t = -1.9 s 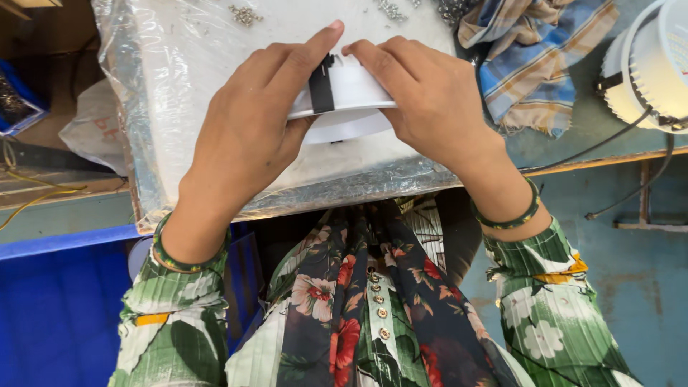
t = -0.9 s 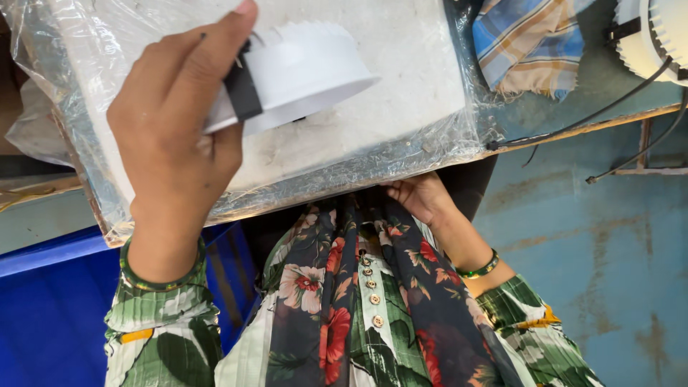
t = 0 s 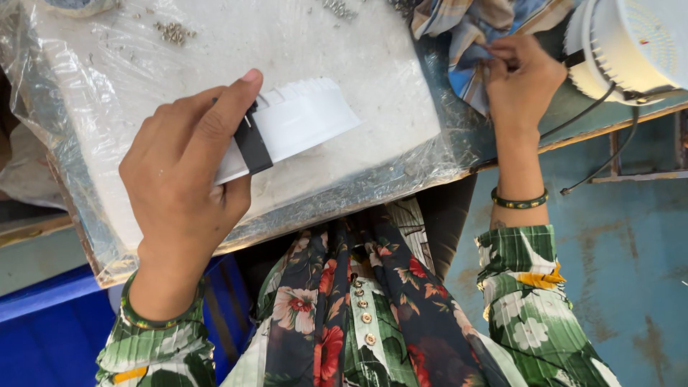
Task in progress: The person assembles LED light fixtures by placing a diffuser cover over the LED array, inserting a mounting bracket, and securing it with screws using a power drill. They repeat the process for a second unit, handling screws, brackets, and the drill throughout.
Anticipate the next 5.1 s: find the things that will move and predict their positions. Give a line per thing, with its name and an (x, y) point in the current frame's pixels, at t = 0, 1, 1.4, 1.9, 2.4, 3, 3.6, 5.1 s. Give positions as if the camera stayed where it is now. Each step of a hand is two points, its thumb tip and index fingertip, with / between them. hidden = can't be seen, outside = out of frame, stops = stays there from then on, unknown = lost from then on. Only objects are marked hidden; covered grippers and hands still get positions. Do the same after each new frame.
white round light fixture with diffuser cover: (285, 127) (288, 117) (285, 113) (309, 126) (311, 125) (319, 121) (304, 151) (301, 159)
left hand: (233, 142)/(252, 82) (217, 152)/(246, 98) (214, 149)/(238, 93) (245, 154)/(279, 91) (246, 161)/(280, 96) (266, 147)/(283, 68) (304, 164)/(268, 80) (244, 181)/(231, 77)
right hand: (502, 60)/(499, 44) (500, 383)/(475, 383) (398, 231)/(385, 228) (337, 166)/(338, 145) (346, 160)/(350, 144) (412, 199)/(402, 189) (298, 199)/(305, 99) (342, 179)/(344, 163)

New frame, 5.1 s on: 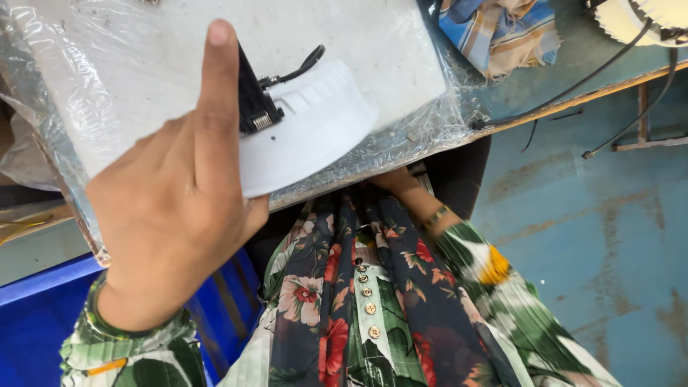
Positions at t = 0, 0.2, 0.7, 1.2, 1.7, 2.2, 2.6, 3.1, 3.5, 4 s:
white round light fixture with diffuser cover: (290, 131) (297, 134) (308, 137) (302, 139) (318, 121) (322, 121) (318, 122) (316, 116) (331, 108) (332, 95)
left hand: (233, 159)/(197, 36) (219, 173)/(197, 54) (224, 167)/(214, 75) (243, 158)/(243, 47) (281, 128)/(269, 31) (322, 125)/(327, 30) (334, 116)/(340, 20) (336, 108)/(339, 6) (311, 101)/outside (301, 109)/outside
right hand: (346, 156)/(347, 139) (333, 133)/(336, 112) (362, 176)/(361, 154) (389, 2)/outside outside (407, 91)/(408, 83) (384, 106)/(374, 97) (379, 95)/(367, 87) (355, 92)/(343, 59) outside

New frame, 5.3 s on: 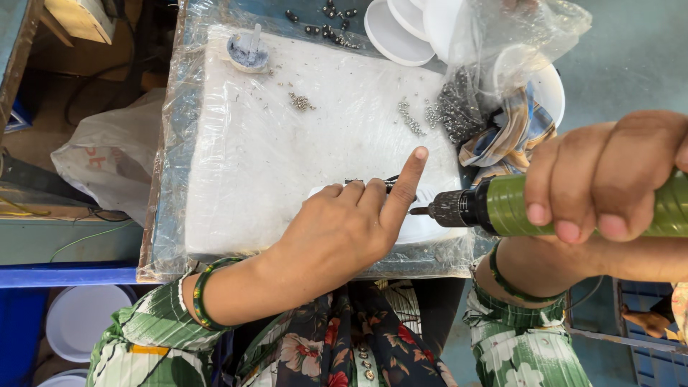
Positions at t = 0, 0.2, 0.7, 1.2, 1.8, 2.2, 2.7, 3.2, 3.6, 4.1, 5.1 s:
white round light fixture with diffuser cover: (392, 213) (388, 215) (387, 213) (387, 212) (387, 216) (390, 214) (394, 195) (365, 184) (312, 262) outside (69, 323)
green electric screwdriver: (548, 205) (543, 204) (541, 203) (540, 203) (542, 214) (551, 222) (639, 108) (547, 72) (537, 48) hidden hidden
left hand: (373, 202)/(414, 148) (373, 205)/(413, 149) (374, 205)/(415, 145) (378, 208)/(423, 150) (385, 212)/(432, 155) (384, 209)/(433, 150) (365, 181)/(406, 117) (351, 190)/(362, 146) (296, 289)/(314, 277) outside (25, 360)/(54, 363)
right hand: (653, 208)/(645, 205) (615, 226)/(631, 232) (605, 222)/(628, 231) (618, 212)/(628, 235) (646, 203)/(614, 234) (652, 235)/(624, 216) outside/(620, 93) (559, 60)/(539, 50) (554, 69)/(554, 36) (418, 142)/(415, 136) (352, 187)/(355, 183)

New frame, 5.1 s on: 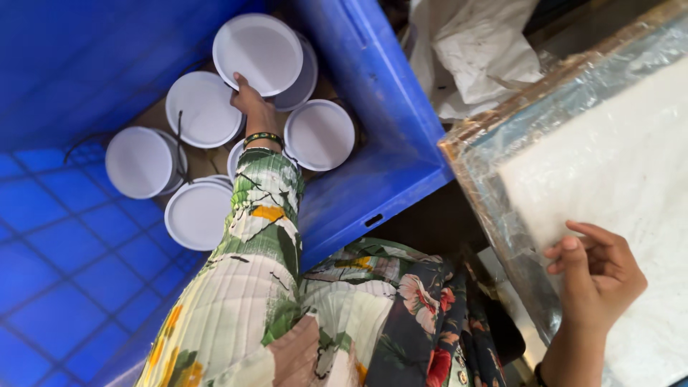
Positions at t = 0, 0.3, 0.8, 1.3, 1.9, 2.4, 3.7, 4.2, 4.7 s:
white round light fixture with diffuser cover: (258, 55) (273, 64) (264, 64) hidden hidden hidden hidden hidden hidden
left hand: (221, 49)/(223, 68) (249, 58)/(245, 76) (224, 12)/(209, 16) (358, 22)/outside outside (590, 378)/(641, 365) (483, 379)/(493, 369) (491, 222)/(496, 192) (481, 206)/(486, 184)
right hand: (569, 232)/(570, 229) (552, 235)/(555, 228) (521, 218)/(524, 211) (681, 343)/outside outside outside outside (591, 316)/(639, 332) (593, 317)/(641, 334)

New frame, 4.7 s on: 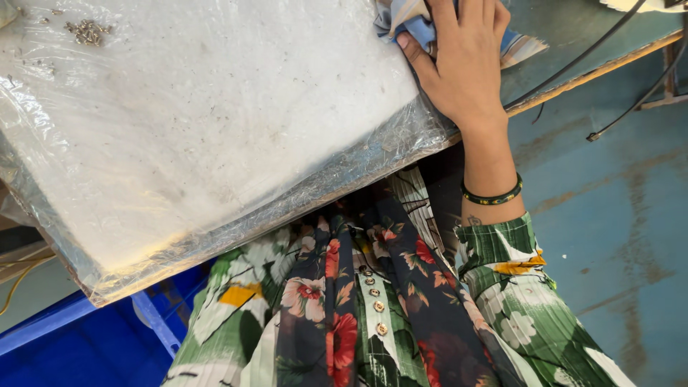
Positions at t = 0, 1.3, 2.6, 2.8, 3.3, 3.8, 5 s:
left hand: (291, 140)/(276, 126) (458, 218)/(475, 166) (467, 198)/(480, 120) (521, 218)/(587, 167) (570, 217)/(602, 173) (574, 233)/(615, 197) (312, 147)/(318, 130)
right hand: (410, 44)/outside (494, 23)/(486, 25) (464, 37)/(451, 42) (443, 40)/(431, 42) (484, 65)/(473, 77) (472, 80)/(463, 92) (620, 25)/outside

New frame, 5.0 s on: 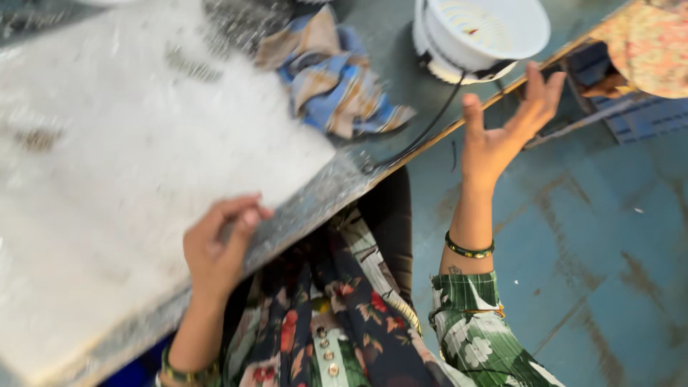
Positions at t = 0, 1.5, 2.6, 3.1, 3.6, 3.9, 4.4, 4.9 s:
white round light fixture with exposed LEDs: (480, 32) (265, 178) (302, 176) (306, 177) (303, 174) (297, 177) (290, 180) (286, 184)
left hand: (257, 212)/(261, 197) (233, 193)/(187, 153) (216, 171)/(214, 147) (217, 170)/(216, 144) (211, 169)/(206, 139) stops
right hand: (466, 92)/(529, 69) (329, 210)/(328, 200) (328, 170)/(312, 131) (340, 157)/(324, 128) (346, 154)/(331, 130) (336, 162)/(322, 141) (327, 171)/(314, 154) (321, 172)/(307, 149)

